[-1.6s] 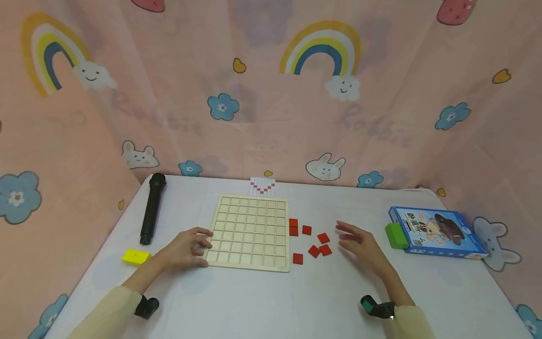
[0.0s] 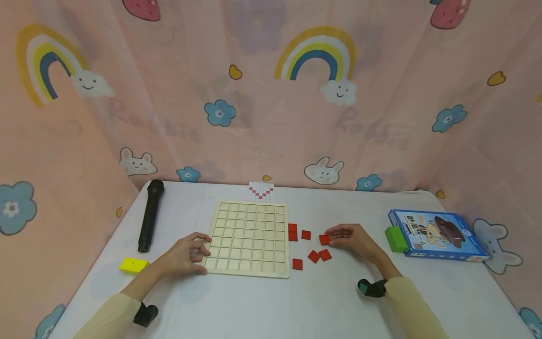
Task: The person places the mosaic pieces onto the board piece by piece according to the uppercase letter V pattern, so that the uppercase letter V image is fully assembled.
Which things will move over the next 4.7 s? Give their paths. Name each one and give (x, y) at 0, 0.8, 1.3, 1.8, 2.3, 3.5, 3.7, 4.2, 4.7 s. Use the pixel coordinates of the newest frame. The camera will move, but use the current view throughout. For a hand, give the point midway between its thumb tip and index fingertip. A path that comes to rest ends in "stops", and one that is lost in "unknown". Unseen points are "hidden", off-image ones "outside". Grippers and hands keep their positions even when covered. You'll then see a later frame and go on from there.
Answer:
red square mosaic tile: (324, 240) (326, 237) (329, 240) (327, 243) (317, 246) (275, 250) (270, 252) (259, 253) (251, 253)
right hand: (335, 236) (337, 233) (340, 236) (338, 240) (328, 241) (285, 249) (281, 249) (270, 250) (262, 250)

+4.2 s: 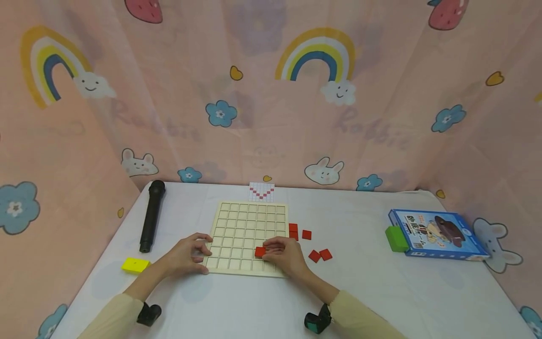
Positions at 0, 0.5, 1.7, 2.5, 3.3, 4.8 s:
red square mosaic tile: (260, 252) (252, 252) (248, 253) stops
right hand: (270, 250) (263, 250) (261, 250) (302, 240) (336, 252) (340, 241)

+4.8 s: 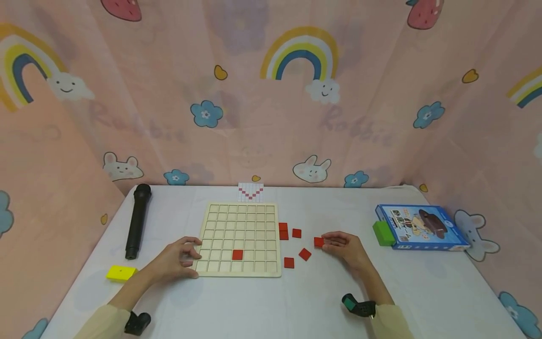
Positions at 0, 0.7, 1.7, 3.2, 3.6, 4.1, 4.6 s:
red square mosaic tile: (318, 243) (315, 240) (298, 238) (271, 240) (265, 241) (253, 243) (241, 243)
right hand: (330, 238) (327, 236) (310, 235) (283, 237) (276, 238) (264, 239) (252, 240)

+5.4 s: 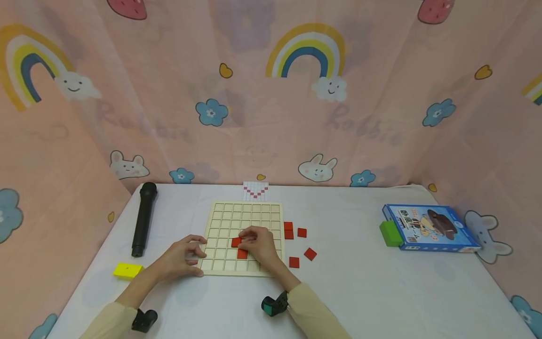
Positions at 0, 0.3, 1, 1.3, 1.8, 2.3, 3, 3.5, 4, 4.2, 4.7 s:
right hand: (247, 240) (246, 240) (245, 239) (250, 237) (277, 238) (316, 242) (320, 253) (322, 249) (325, 247) stops

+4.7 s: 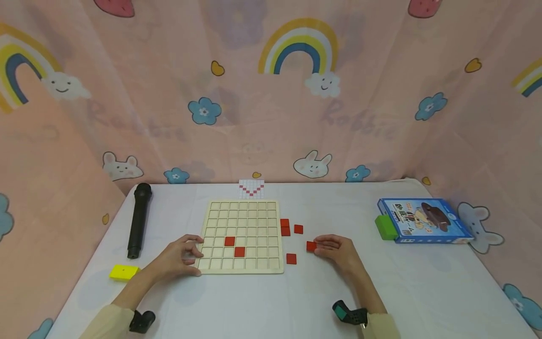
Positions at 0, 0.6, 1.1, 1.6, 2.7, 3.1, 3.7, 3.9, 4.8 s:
red square mosaic tile: (311, 247) (310, 246) (308, 239) (302, 237) (268, 233) (260, 232) (247, 231) (243, 229) (229, 231)
right hand: (323, 242) (322, 243) (319, 236) (313, 233) (279, 231) (271, 228) (258, 227) (253, 227) (239, 227)

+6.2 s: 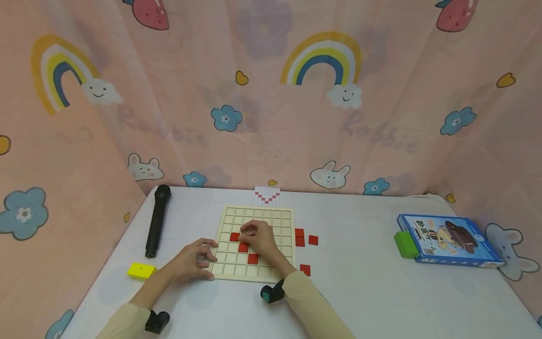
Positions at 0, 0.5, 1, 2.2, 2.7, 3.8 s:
red square mosaic tile: (313, 240) (313, 240) hidden (313, 238) (319, 234) (300, 232)
right hand: (248, 233) (259, 232) (295, 236) (323, 235) (330, 231) (312, 229)

